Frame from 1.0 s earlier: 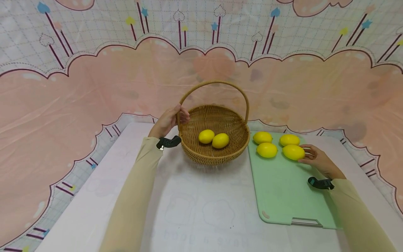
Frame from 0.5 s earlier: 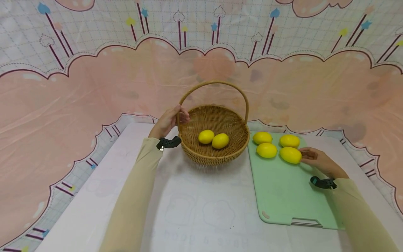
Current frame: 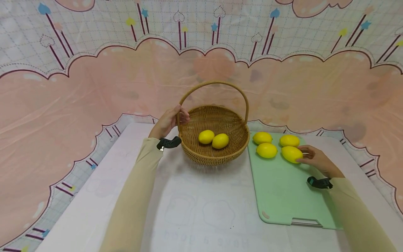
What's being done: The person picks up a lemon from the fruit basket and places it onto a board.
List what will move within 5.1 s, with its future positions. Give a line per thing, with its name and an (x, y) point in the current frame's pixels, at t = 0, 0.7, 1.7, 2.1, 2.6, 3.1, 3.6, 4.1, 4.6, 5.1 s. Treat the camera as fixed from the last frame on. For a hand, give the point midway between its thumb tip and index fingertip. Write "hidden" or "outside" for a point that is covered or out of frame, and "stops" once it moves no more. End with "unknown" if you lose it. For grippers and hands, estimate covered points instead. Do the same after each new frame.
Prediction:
right hand: (291, 154) (295, 153) (299, 144) (281, 129) (237, 127) (214, 127) (214, 127) (214, 133) (215, 137) (215, 142)

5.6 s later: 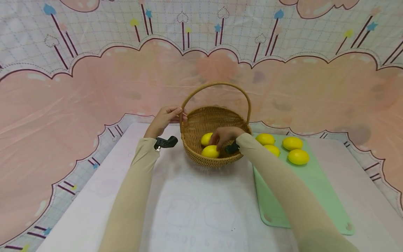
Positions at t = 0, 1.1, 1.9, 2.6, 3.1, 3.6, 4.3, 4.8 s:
yellow lemon: (211, 152) (209, 153) (209, 150) (208, 151) (207, 149) (205, 142) (211, 127) (231, 129)
right hand: (209, 147) (205, 152) (204, 149) (203, 149) (203, 147) (202, 141) (207, 126) (228, 128)

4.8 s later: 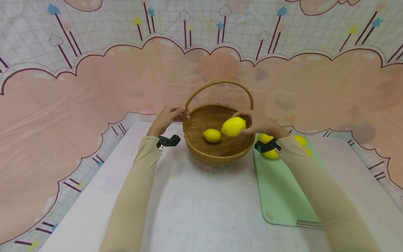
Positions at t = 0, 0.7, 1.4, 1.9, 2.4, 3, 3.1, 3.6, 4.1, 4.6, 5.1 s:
yellow lemon: (234, 127) (276, 144) (309, 161) (314, 171) stops
right hand: (230, 126) (272, 145) (307, 163) (313, 173) (312, 172) (314, 172) stops

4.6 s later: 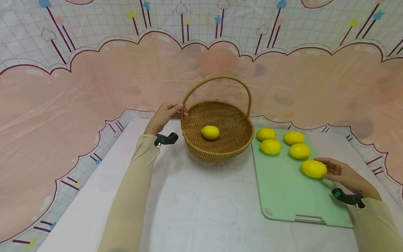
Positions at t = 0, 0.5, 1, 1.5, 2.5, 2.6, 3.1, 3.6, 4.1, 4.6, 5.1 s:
left hand: (182, 108) (182, 108) (182, 107) (182, 107) (181, 107) (181, 107) (184, 103) (190, 99) (190, 102) (187, 103) (184, 105)
right hand: (312, 168) (313, 167) (314, 168) (317, 160) (256, 124) (248, 122) (220, 119) (209, 117) (206, 124) (206, 126) (206, 128)

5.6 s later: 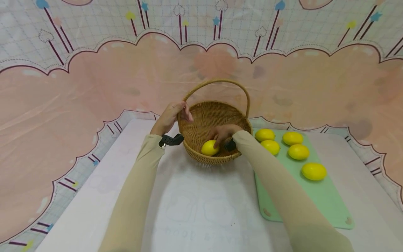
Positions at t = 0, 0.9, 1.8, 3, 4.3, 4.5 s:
yellow lemon: (210, 148) (211, 149) (208, 137) (199, 128) (254, 140) (264, 145)
right hand: (206, 143) (208, 148) (205, 137) (197, 127) (251, 141) (260, 146)

